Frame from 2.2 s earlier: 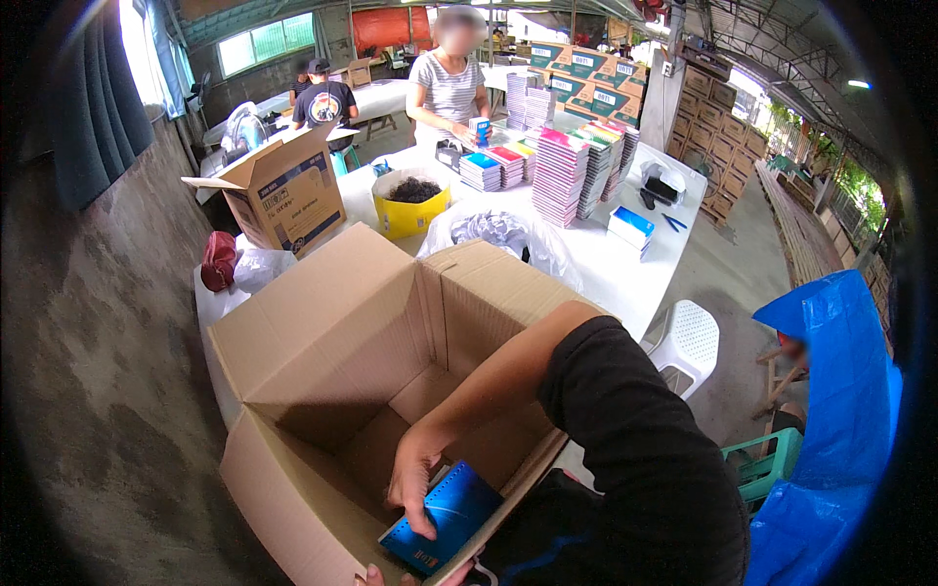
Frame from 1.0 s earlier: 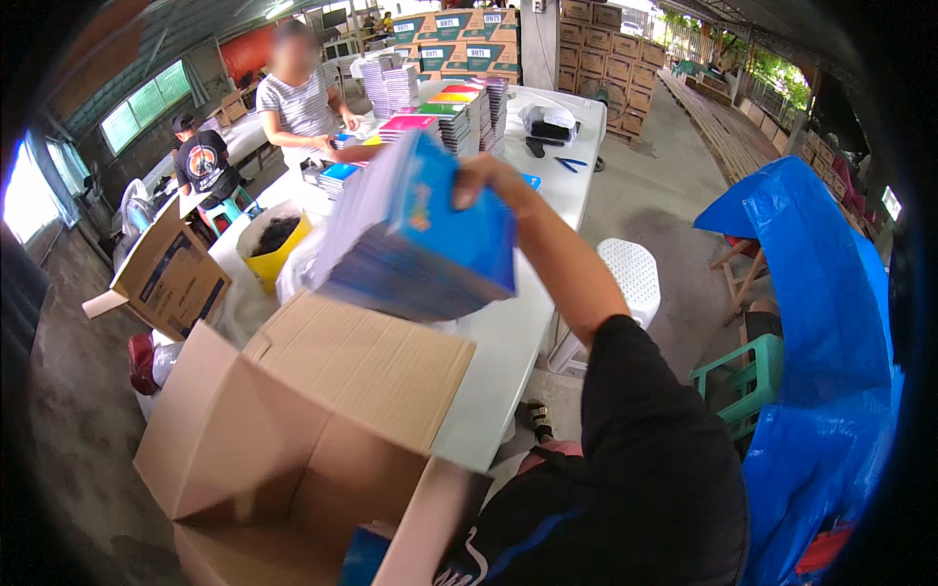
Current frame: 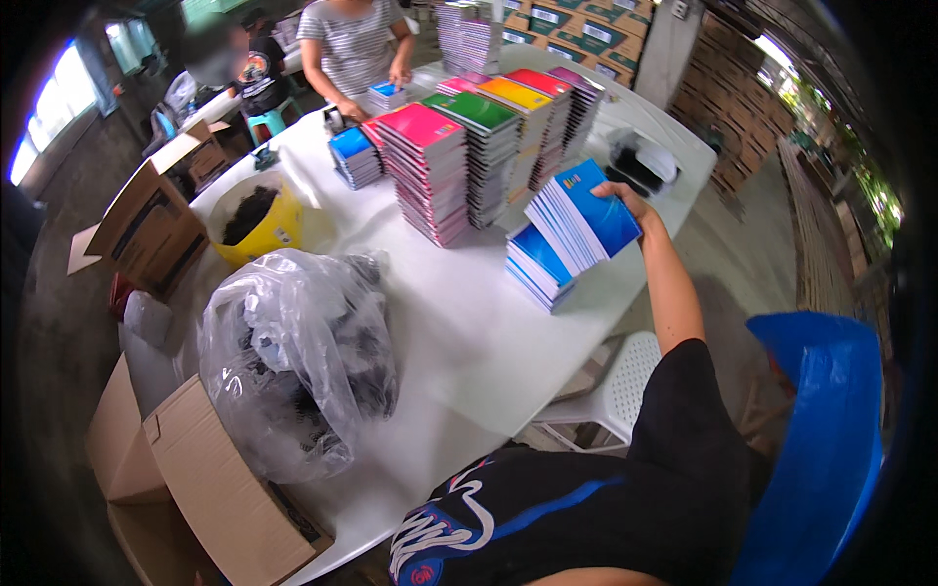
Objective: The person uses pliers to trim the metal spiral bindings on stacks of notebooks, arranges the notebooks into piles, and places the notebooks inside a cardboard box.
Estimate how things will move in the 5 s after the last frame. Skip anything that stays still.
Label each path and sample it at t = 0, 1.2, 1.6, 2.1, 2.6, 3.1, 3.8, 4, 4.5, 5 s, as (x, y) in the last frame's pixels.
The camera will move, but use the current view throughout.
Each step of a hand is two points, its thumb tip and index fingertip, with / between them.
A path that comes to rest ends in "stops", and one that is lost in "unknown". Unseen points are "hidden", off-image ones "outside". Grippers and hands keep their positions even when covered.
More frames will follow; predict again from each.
large plain cardboard box: (183, 505) (183, 505) outside (151, 564) (144, 551) (146, 550) (159, 545) (179, 544) (191, 537) (187, 534)
stack of blue notebooks: (583, 217) (551, 244) stops
left hand: outside (209, 583)/(216, 576) outside outside outside outside outside outside stops
right hand: (595, 190)/(573, 193) (524, 169)/(533, 119) (233, 452)/(182, 336) (216, 474)/(202, 385) (235, 496)/(215, 421) (217, 504)/(203, 438) (200, 541)/(168, 518) (211, 563)/(189, 566) (247, 576)/(274, 549) (232, 565)/(265, 556)

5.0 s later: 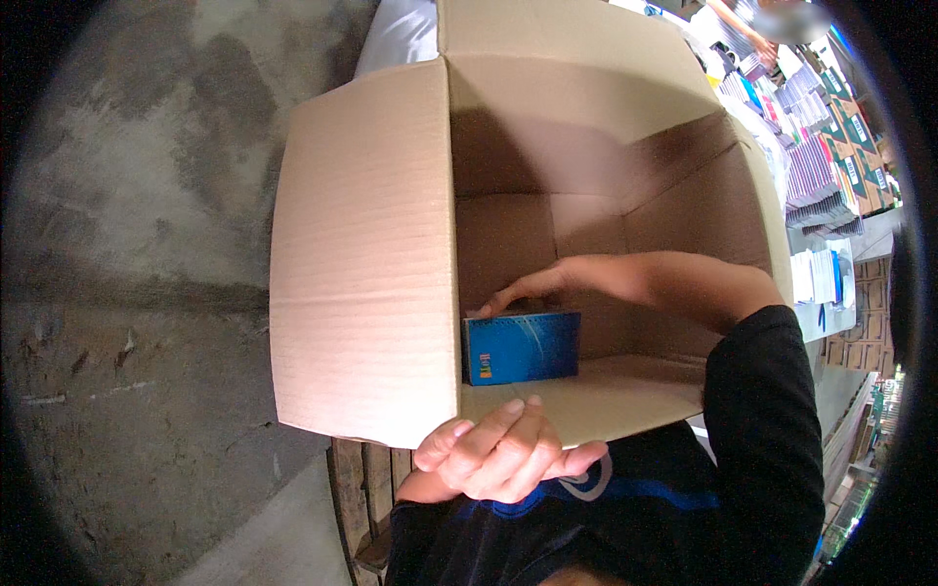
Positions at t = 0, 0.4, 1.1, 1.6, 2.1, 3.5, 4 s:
large plain cardboard box: (535, 234) (531, 237) (526, 253) (534, 264) (555, 236) (502, 192) (502, 192)
stack of blue notebooks: (522, 346) (523, 348) (530, 331) (799, 182) (764, 406) (859, 282) (836, 283)
left hand: (597, 450)/(539, 435) (599, 452)/(541, 430) (602, 469)/(536, 439) (562, 460)/(499, 436) (668, 470)/(580, 460) (795, 276)/(762, 272) (808, 291)/(774, 271)
right hand: (480, 320)/(490, 326) (502, 343)/(504, 348) (506, 335)/(509, 343) (782, 203)/(731, 157) (768, 439)/(769, 413) (872, 283)/(861, 270) (850, 272)/(836, 258)

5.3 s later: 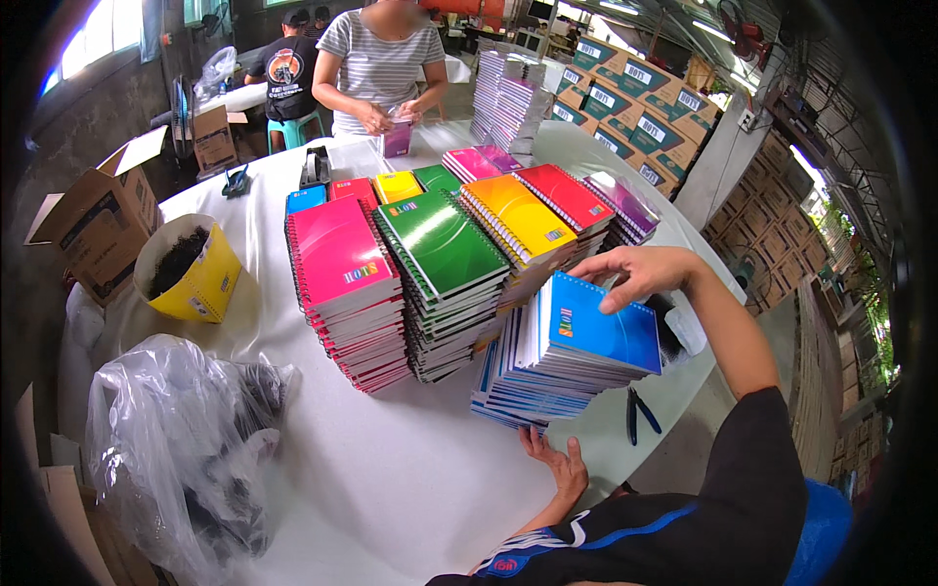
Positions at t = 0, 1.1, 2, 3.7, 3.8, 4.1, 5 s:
stack of blue notebooks: (539, 377) (520, 377) stops
stack of blue notebooks: (586, 331) (537, 319) stops
small blue notebook: hidden (580, 485) (560, 472) (568, 474) (569, 474) (573, 482) (576, 479)
flat black rubber paddle: hidden (616, 352) (616, 352) (616, 352) (616, 352) (599, 348) (602, 451)
left hand: (574, 439)/(530, 428) (606, 469)/(585, 459) (589, 456)/(573, 461) (593, 467)/(572, 467) (595, 467)/(573, 468) stops
right hand: (605, 323)/(565, 287) (579, 482)/(567, 469) (641, 335)/(636, 311) (624, 438)/(604, 440) (623, 420)/(605, 421) (615, 344)/(605, 332) (613, 450)/(603, 449)

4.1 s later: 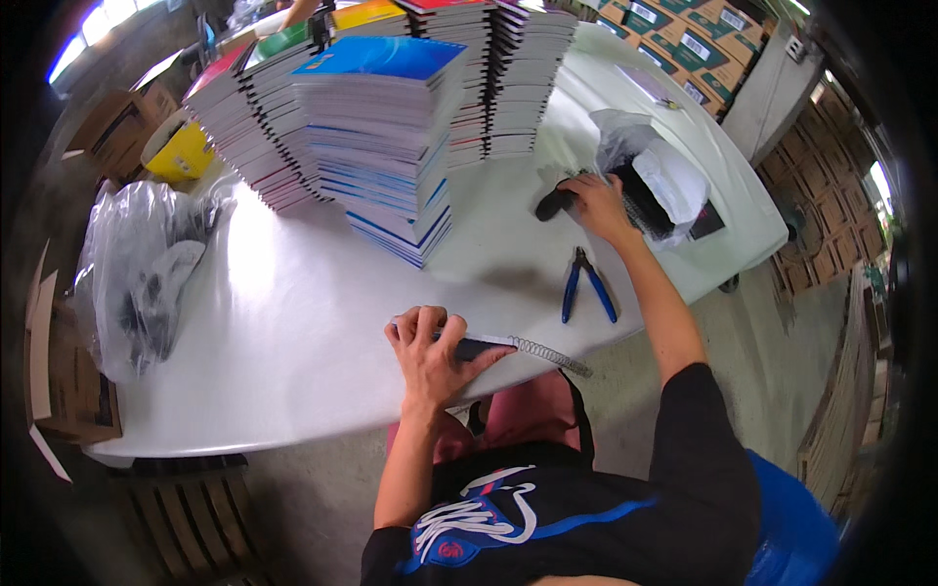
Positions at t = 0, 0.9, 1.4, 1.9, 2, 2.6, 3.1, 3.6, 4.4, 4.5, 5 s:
small blue notebook: (457, 346) (462, 343) (457, 332) (467, 330) (475, 329) (476, 331) (442, 314) (428, 324) (394, 326) (370, 335) (291, 350)
black spiral binding coil: (539, 352) (538, 340) (527, 331) (512, 327) (492, 324) (484, 319) (450, 305) (435, 315) (400, 314) (367, 307) (264, 345)
flat black rubber paddle: (555, 204) (500, 308) (487, 312) (485, 319) (471, 286) (459, 274) (495, 253) stops
blue-handled pliers: (586, 281) (586, 281) (586, 281) (586, 281) (586, 281) (586, 281) (562, 295) (478, 366) (437, 387) (482, 344) (561, 302)
left hand: (504, 349)/(459, 332) (505, 348)/(454, 331) (493, 334)/(435, 308) (489, 334)/(417, 300) (493, 336)/(414, 299) (479, 326)/(414, 298) (427, 330)/(364, 316) (424, 337)/(348, 328) (388, 345)/(316, 348) (336, 350)/(283, 352) (312, 379)/(285, 362)
right hand: (579, 204)/(562, 184) (526, 319)/(505, 308) (518, 301)/(488, 289) (498, 302)/(472, 295) (494, 298)/(468, 287) (488, 277)/(472, 255) (564, 320)/(573, 274) (481, 376)/(472, 333) (461, 384)/(438, 365) (486, 353)/(476, 324) (534, 176)/(536, 142)

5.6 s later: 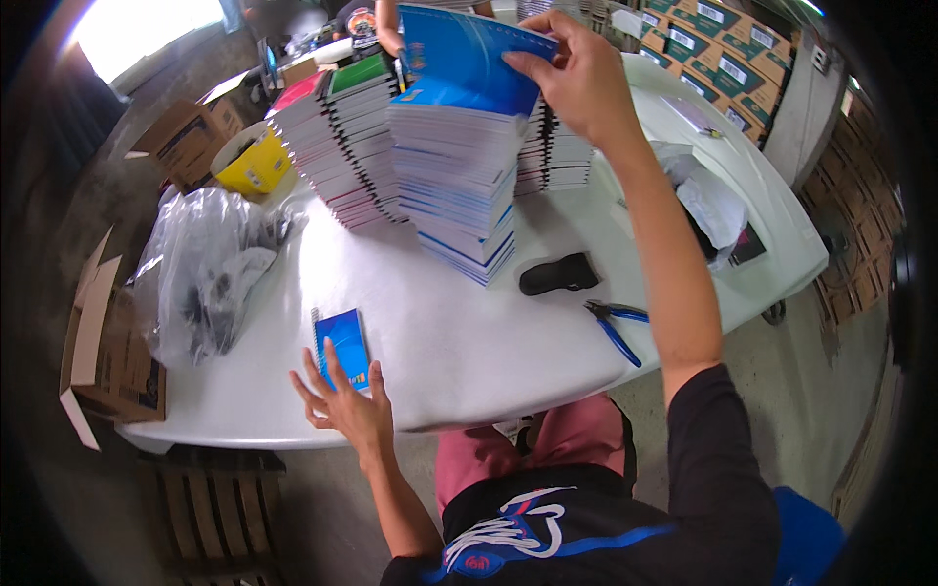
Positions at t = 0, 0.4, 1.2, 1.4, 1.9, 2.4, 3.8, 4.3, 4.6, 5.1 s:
small blue notebook: (472, 62) (521, 348) (511, 352) (500, 355) (501, 356) (502, 357) (511, 356) stops
black spiral binding coil: hidden hidden hidden hidden (567, 346) (568, 353) (573, 355) (568, 347) (551, 343) (527, 344)
flat black rubber paddle: (558, 274) (558, 274) (558, 274) (558, 274) (558, 274) (558, 274) (541, 318) (538, 323) (519, 304) (502, 317)
left hand: (372, 365)/(328, 346) (502, 350)/(499, 324) (547, 350)/(515, 345) (548, 352)/(516, 348) (548, 355)/(517, 350) (554, 359)/(516, 348) (541, 363)/(499, 346) (532, 352)/(480, 325) (532, 355)/(464, 324) (528, 351)/(455, 325)
right hand: (507, 69)/(519, 38) (539, 357)/(530, 328) (662, 205)/(648, 185) (600, 288)/(587, 275) (569, 345)/(555, 340) (573, 357)/(555, 331) (570, 327)/(545, 321) (554, 323)/(531, 315) (543, 322)/(517, 313) (518, 320)/(497, 310)

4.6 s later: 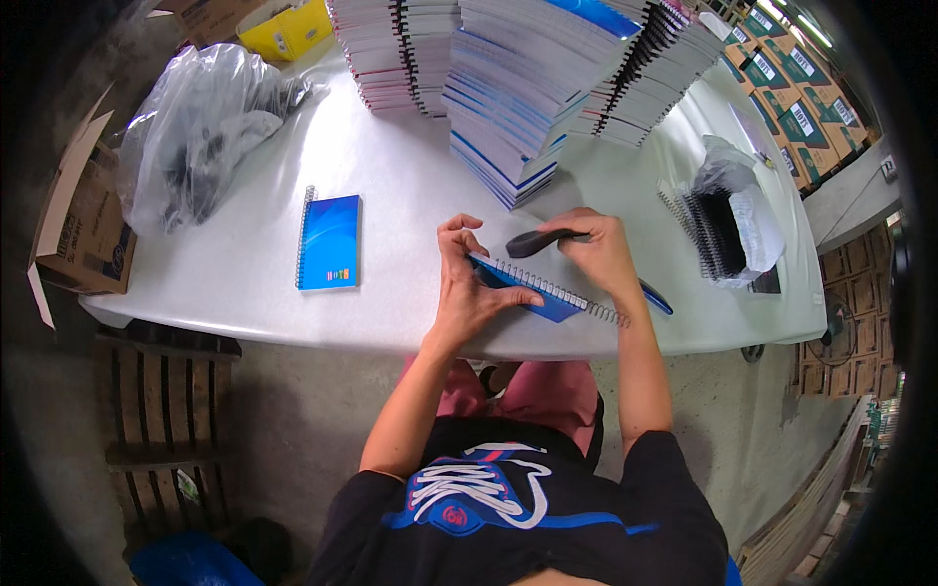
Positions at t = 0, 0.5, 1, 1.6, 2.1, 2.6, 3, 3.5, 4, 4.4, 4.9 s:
small blue notebook: (526, 290) (521, 291) (493, 257) (481, 256) (490, 251) (375, 277) (347, 236) (340, 245) (331, 241) stops
small blue notebook: hidden hidden hidden hidden hidden hidden hidden hidden (561, 8) (561, 89) (503, 280)
black spiral binding coil: (560, 293) (534, 285) (499, 242) (489, 245) (497, 243) (388, 241) (389, 245) (373, 252) (365, 251) hidden hidden
flat black rubber paddle: (542, 240) (519, 248) (574, 233) stops
blue-handled pliers: (649, 296) (649, 296) (622, 308) (514, 313) (507, 349) (613, 300) (619, 305) stops
left hand: (538, 300)/(475, 244) (535, 294)/(465, 242) (473, 260)/(404, 218) (459, 277)/(353, 254) (459, 283)/(378, 263) (311, 255)/(299, 228) (309, 207)/(286, 166) (340, 266)/(325, 242) (337, 265)/(322, 240) (464, 269)/(407, 210) (527, 295)/(495, 259)
right hand: (561, 269)/(538, 250) (535, 258)/(516, 239) (614, 325)/(629, 291) (504, 347)/(499, 300) (531, 334)/(492, 313) (592, 307)/(603, 271) (367, 226)/(374, 164) (353, 235)/(357, 192) (590, 7)/(617, 8) (605, 116)/(634, 90) (643, 220)/(668, 193)

